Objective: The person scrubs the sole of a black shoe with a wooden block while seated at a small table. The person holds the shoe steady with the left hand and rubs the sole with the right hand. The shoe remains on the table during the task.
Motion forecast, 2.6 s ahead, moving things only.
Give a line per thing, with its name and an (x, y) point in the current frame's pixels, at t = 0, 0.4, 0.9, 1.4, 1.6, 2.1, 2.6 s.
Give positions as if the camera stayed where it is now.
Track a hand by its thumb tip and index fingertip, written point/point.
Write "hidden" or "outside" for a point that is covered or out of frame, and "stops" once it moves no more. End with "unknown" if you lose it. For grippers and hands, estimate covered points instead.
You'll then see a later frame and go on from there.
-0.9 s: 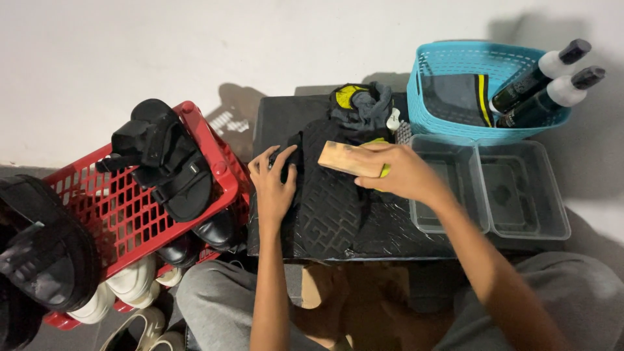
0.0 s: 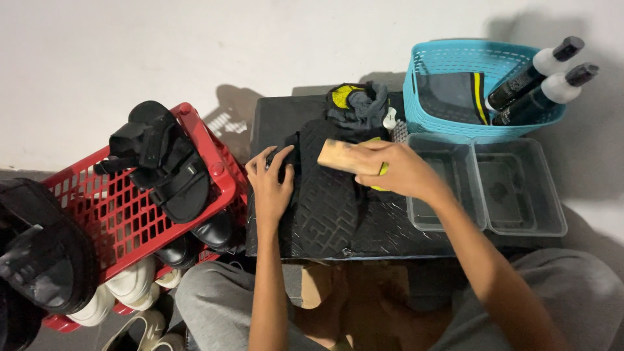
right hand: (354, 180)/(348, 155) (350, 180)/(345, 150) (355, 182)/(346, 150) (361, 186)/(347, 152) (357, 186)/(346, 152) (364, 174)/(353, 151) (367, 177)/(359, 158)

